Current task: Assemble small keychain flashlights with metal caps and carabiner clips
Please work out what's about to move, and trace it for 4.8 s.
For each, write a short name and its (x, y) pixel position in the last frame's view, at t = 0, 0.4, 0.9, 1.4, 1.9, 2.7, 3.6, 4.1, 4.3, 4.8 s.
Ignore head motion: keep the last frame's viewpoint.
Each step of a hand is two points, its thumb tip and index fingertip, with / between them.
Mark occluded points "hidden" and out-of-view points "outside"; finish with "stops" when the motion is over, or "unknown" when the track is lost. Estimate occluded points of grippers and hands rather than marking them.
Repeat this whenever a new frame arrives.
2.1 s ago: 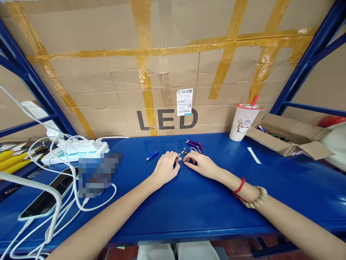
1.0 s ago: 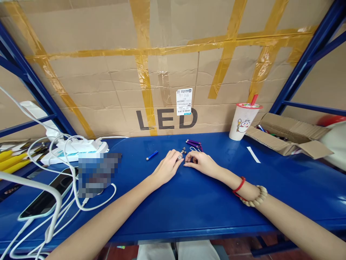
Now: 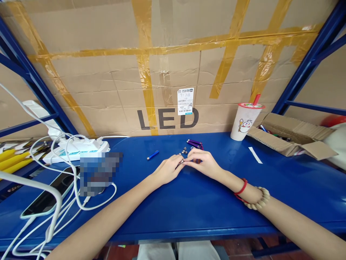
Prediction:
silver flashlight body: (181, 162) (179, 160) (179, 161) (180, 161) (180, 161) (179, 160) (180, 159) (180, 157) (179, 157) (178, 155)
blue cap with carabiner clip: hidden hidden (190, 160) (191, 160) (191, 160) (188, 159) (190, 159) (190, 157) (191, 157) (192, 153)
left hand: (185, 163)/(182, 167) (183, 160)/(181, 163) (182, 160)/(180, 164) (183, 161)/(181, 164) (183, 161)/(181, 164) (183, 161)/(181, 165) (182, 160)/(181, 162) (183, 159)/(182, 162) (182, 158)/(180, 160) (178, 156)/(180, 158)
right hand: (185, 162)/(184, 163) (187, 157)/(184, 152) (185, 163)/(181, 155) (186, 161)/(182, 159) (186, 162)/(183, 159) (187, 160)/(183, 158) (185, 162)/(185, 162) (189, 158)/(184, 157) (188, 157)/(184, 156) (188, 154)/(186, 153)

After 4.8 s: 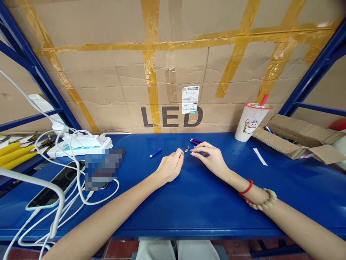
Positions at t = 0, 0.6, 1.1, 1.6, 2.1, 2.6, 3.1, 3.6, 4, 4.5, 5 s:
silver flashlight body: (181, 154) (186, 158) (187, 160) (186, 161) (185, 156) (185, 162) (186, 163) (185, 160) stops
blue cap with carabiner clip: (196, 152) (194, 157) (193, 161) (192, 162) (190, 158) (192, 161) (192, 162) (190, 160) stops
left hand: (182, 155)/(184, 157) (189, 161)/(188, 159) (188, 161)/(191, 161) (188, 162)/(190, 161) (185, 158)/(188, 155) (187, 162)/(186, 164) (187, 163)/(185, 166) (187, 162)/(190, 160) (186, 161)/(187, 159) (185, 158)/(187, 156) (187, 160)/(188, 162)
right hand: (192, 153)/(190, 151) (190, 157)/(191, 156) (190, 162)/(192, 161) (188, 163)/(193, 165) (190, 158)/(189, 156) (191, 161)/(191, 161) (189, 162)/(192, 163) (189, 160)/(190, 162) (189, 159)/(190, 161) (189, 157)/(190, 160) (190, 160)/(190, 159)

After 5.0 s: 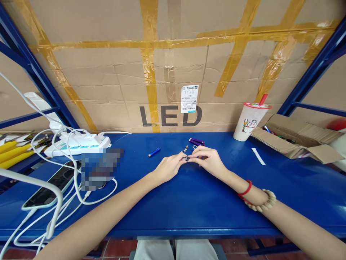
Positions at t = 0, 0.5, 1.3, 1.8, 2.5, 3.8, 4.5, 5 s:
silver cap with carabiner clip: (195, 147) (195, 147) (195, 147) (195, 147) (195, 147) (192, 153) (187, 155) (188, 160)
left hand: (185, 160)/(186, 161) (185, 163)/(184, 166) (186, 164)/(187, 163) (183, 158)/(185, 157) (181, 159)/(182, 157) (182, 156)/(181, 157) (183, 157)/(181, 157) (182, 155)/(179, 162)
right hand: (189, 159)/(188, 158) (188, 164)/(190, 165) (186, 165)/(195, 167) (186, 159)/(189, 158) (196, 155)/(194, 153) (196, 155)/(194, 157) (188, 155)/(186, 155) (186, 162)/(183, 159)

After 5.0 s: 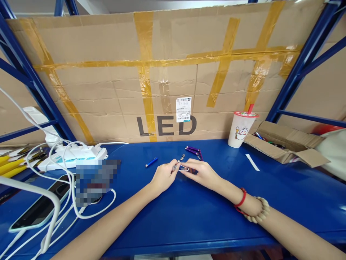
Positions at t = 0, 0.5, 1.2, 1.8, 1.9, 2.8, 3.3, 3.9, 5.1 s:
silver flashlight body: (175, 167) (175, 169) (179, 168) (177, 167) (177, 167) (177, 167) (177, 166) (178, 163) (184, 156)
silver cap with carabiner clip: (184, 169) (183, 171) (182, 165) (180, 164) (180, 164) (180, 164) (181, 164) (183, 163) (196, 154)
left hand: (179, 164)/(176, 171) (180, 166)/(175, 173) (183, 170)/(183, 164) (178, 168)/(180, 166) (178, 168)/(180, 166) (178, 167)/(180, 167) (180, 170)/(179, 170) (180, 165)/(181, 168) (177, 166)/(177, 159)
right hand: (182, 171)/(179, 168) (183, 174)/(183, 176) (185, 166)/(180, 165) (183, 166)/(177, 166) (183, 166)/(177, 167) (182, 167)/(180, 170) (182, 167)/(181, 170) (184, 164)/(179, 162) (191, 154)/(190, 153)

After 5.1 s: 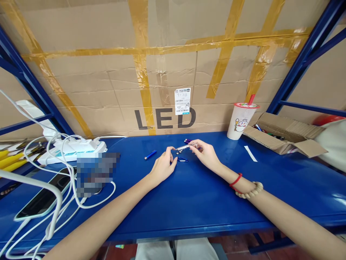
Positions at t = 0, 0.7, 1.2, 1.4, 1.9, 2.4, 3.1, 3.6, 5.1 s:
silver flashlight body: (183, 148) (197, 139) (194, 139) stops
blue flashlight body: (150, 155) (150, 155) (150, 155) (150, 155) (150, 156) (159, 155) (173, 153) (175, 155) (173, 157)
silver cap with carabiner clip: (194, 146) (204, 140) (202, 143) stops
left hand: (176, 158)/(176, 151) (176, 159)/(178, 154) (175, 159)/(178, 159) (174, 158)/(177, 158) (168, 158)/(168, 150) (167, 156)/(174, 150) (175, 155)/(176, 152) stops
right hand: (190, 146)/(189, 145) (200, 142)/(200, 137) (199, 144)/(199, 137) (200, 145)/(196, 141) (184, 157)/(177, 152) (182, 161)/(176, 154) (185, 155)/(183, 154) (185, 156)/(185, 157) (185, 155)/(181, 151)

